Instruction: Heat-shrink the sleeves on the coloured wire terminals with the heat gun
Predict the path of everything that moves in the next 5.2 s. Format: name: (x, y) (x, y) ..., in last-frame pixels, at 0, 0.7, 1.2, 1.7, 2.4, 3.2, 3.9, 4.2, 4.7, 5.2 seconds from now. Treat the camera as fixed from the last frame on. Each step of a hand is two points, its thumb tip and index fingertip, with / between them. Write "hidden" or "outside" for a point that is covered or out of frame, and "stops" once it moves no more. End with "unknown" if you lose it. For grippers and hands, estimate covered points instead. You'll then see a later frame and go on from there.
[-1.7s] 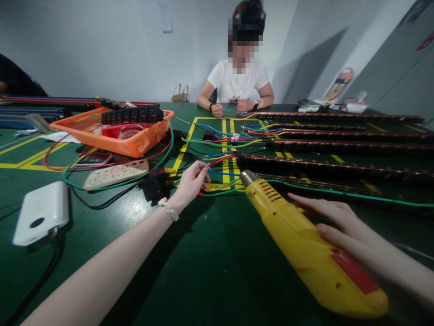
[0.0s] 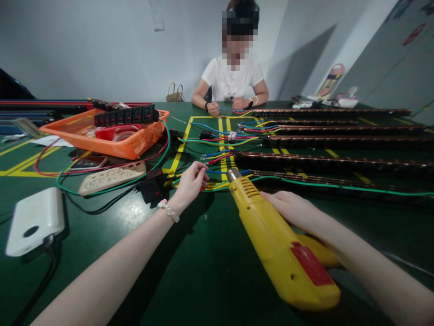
yellow heat gun: (279, 242) (298, 251) (297, 249) (281, 247) (237, 235) (289, 247) (287, 247) (254, 238) (236, 238) (258, 241)
right hand: (257, 191)/(265, 209) (279, 199)/(289, 217) (276, 194)/(279, 209) (265, 190)/(264, 204) (231, 186)/(238, 198) (271, 193)/(271, 208) (270, 192)/(274, 213) (246, 189)/(256, 206) (232, 190)/(242, 206) (253, 192)/(260, 211)

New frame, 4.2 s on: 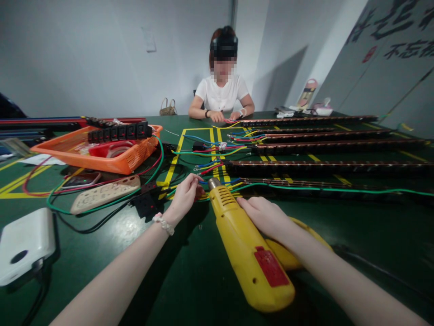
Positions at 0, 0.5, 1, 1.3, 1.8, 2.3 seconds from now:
yellow heat gun: (248, 245) (231, 247) (251, 248) (275, 247) (268, 246) (224, 245)
right hand: (236, 197)/(248, 213) (224, 198)/(235, 214) (243, 200)/(252, 218) (264, 198)/(270, 219) (259, 199)/(268, 216) (221, 202)/(236, 211)

